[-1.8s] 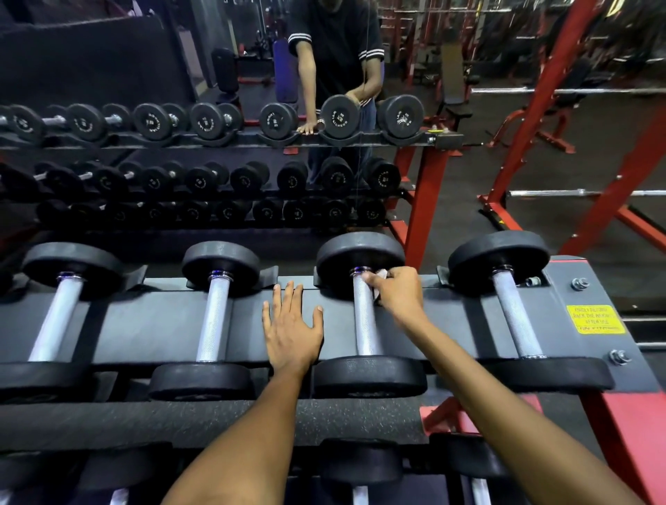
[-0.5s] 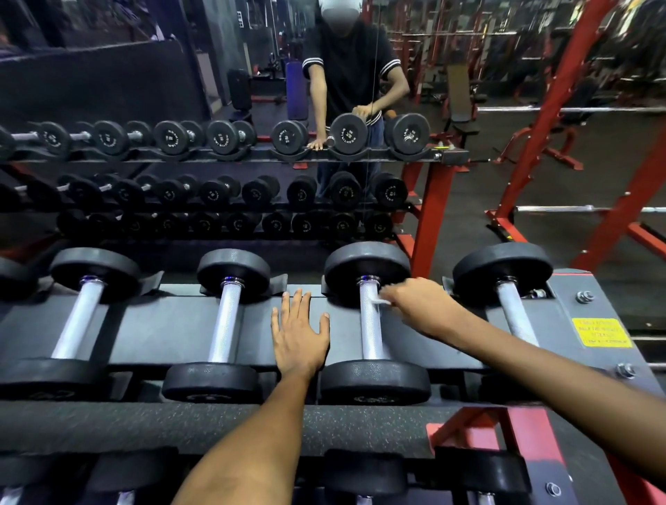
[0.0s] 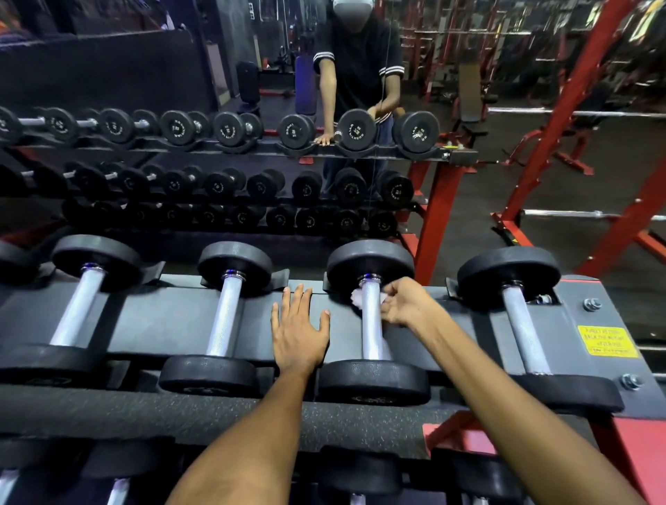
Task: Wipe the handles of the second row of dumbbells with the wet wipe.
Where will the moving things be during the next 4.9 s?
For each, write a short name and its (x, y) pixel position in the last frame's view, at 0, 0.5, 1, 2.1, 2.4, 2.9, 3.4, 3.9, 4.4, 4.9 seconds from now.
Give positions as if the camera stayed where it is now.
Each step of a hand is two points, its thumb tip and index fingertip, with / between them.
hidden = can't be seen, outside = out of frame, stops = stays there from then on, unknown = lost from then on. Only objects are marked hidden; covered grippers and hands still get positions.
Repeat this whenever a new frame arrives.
white wet wipe: (361, 299) (374, 296) (387, 294) (418, 324) (490, 378) (658, 487) (635, 474) (601, 346) (542, 356) (542, 366)
left hand: (322, 307)/(304, 283) (324, 307)/(304, 283) (322, 308)/(303, 283) (405, 291)/(407, 288) (468, 358)/(476, 353) (639, 498)/(651, 456) (608, 463)/(608, 461) (486, 328)/(452, 308) (461, 319)/(435, 294) (468, 321)/(435, 294)
right hand: (385, 295)/(372, 291) (363, 294)/(364, 301) (406, 307)/(387, 299) (444, 325)/(444, 309) (523, 374)/(515, 371) outside/(658, 468) (640, 478)/(646, 470) (607, 355)/(594, 336) (549, 365)/(536, 359) (550, 377)/(523, 365)

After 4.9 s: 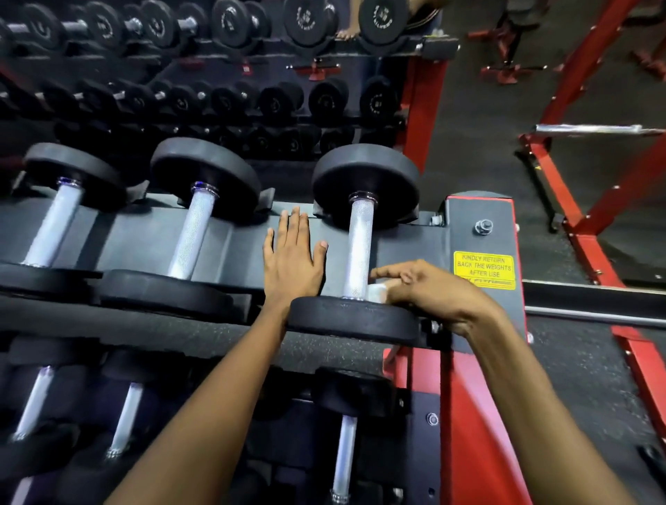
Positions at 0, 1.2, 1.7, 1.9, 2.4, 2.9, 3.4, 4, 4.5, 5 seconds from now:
white wet wipe: (378, 292) hidden (388, 285) (338, 288) (377, 251) (379, 232) (373, 278) (371, 241) (360, 286) (356, 209)

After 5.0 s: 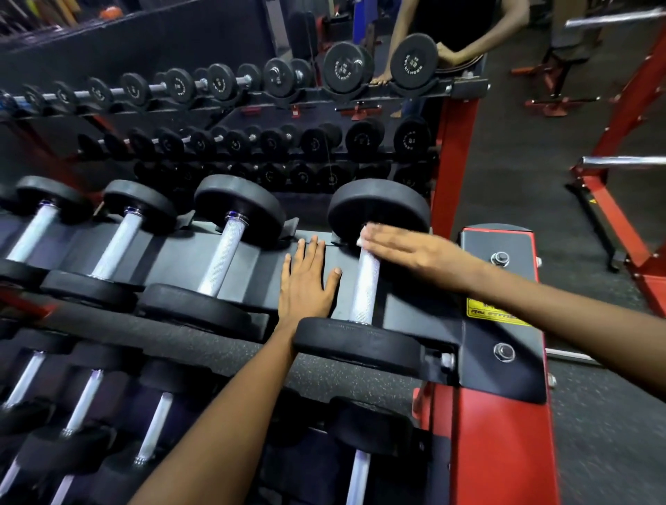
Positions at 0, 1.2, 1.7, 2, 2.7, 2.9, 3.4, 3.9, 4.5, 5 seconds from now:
white wet wipe: (364, 236) (344, 285) (362, 315) (380, 310) (381, 253) (391, 275) (360, 229) (396, 253) (386, 244) (386, 235)
right hand: (389, 247)/(370, 239) (351, 275)/(348, 283) (378, 313)/(349, 325) (390, 318)/(365, 312) (381, 256)/(374, 255) (392, 256)/(384, 258) (378, 246)/(358, 244) (403, 254)/(394, 253) (358, 236)/(361, 232) (377, 231)/(376, 238)

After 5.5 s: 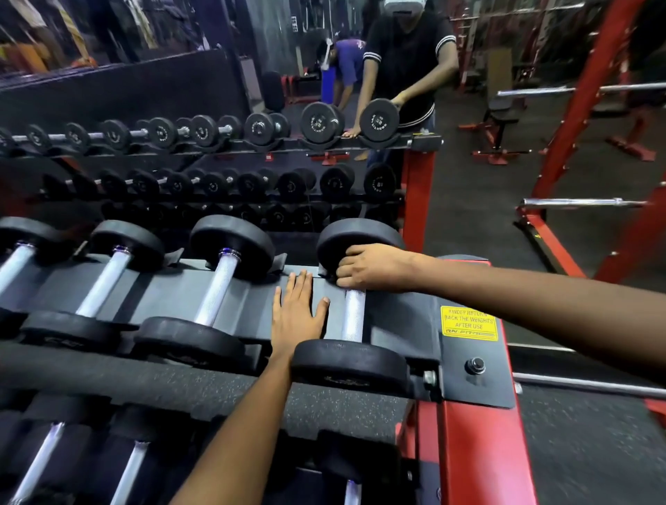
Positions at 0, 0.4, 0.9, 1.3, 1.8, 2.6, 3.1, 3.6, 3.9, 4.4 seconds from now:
white wet wipe: (357, 266) (346, 267) (347, 274) (368, 269) (377, 279) (324, 460) outside outside outside outside
left hand: (322, 296)/(305, 269) (323, 298)/(305, 269) (322, 297)/(305, 270) (323, 298)/(306, 270) (321, 302)/(306, 277) (247, 463)/(256, 454) outside (316, 500)/(307, 461) stops
right hand: (348, 279)/(349, 283) (371, 273)/(361, 274) (373, 287)/(357, 270) (361, 263)/(370, 257) (373, 283)/(379, 278) (331, 472)/(318, 453) outside outside outside outside

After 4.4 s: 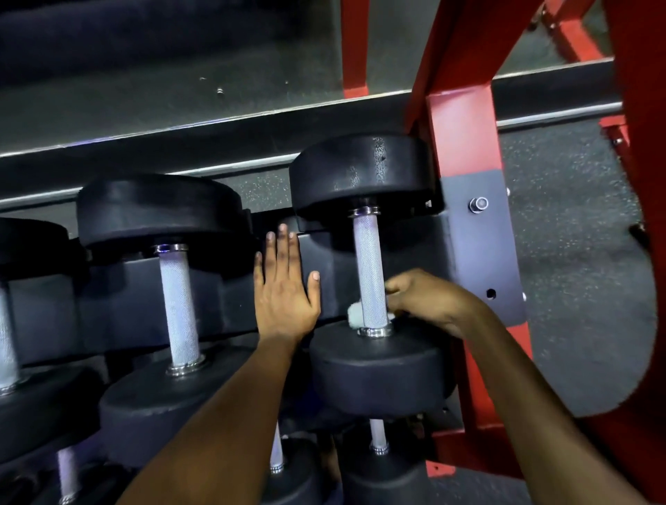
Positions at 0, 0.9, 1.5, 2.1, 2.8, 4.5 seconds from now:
white wet wipe: (360, 314) (326, 328) (409, 323) (379, 255) (395, 295) (350, 259)
right hand: (393, 313)/(373, 307) (336, 311)/(330, 315) (417, 314)/(400, 305) (383, 263)/(370, 251) (388, 278)/(383, 272) (371, 270)/(360, 270)

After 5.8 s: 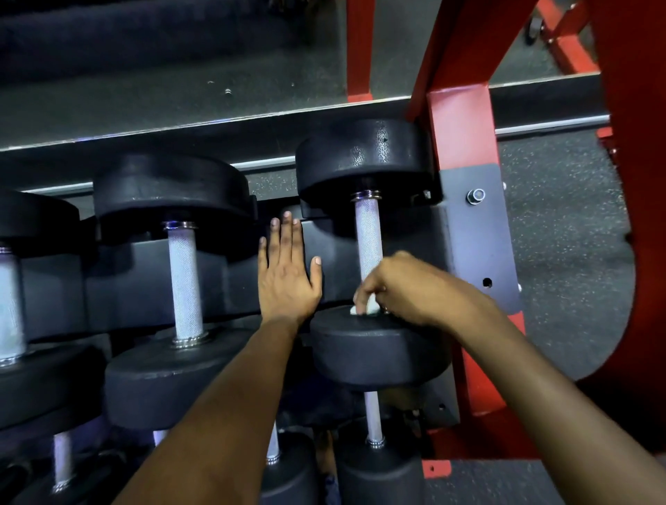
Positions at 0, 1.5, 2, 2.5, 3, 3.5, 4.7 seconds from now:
white wet wipe: (366, 308) (356, 220) (400, 217) (402, 213) (403, 208) (362, 196) hidden
right hand: (376, 276)/(347, 283) (377, 231)/(359, 220) (402, 217)/(391, 221) (330, 208)/(353, 203) (396, 210)/(393, 199) (376, 210)/(361, 196) (350, 208)/(354, 212)

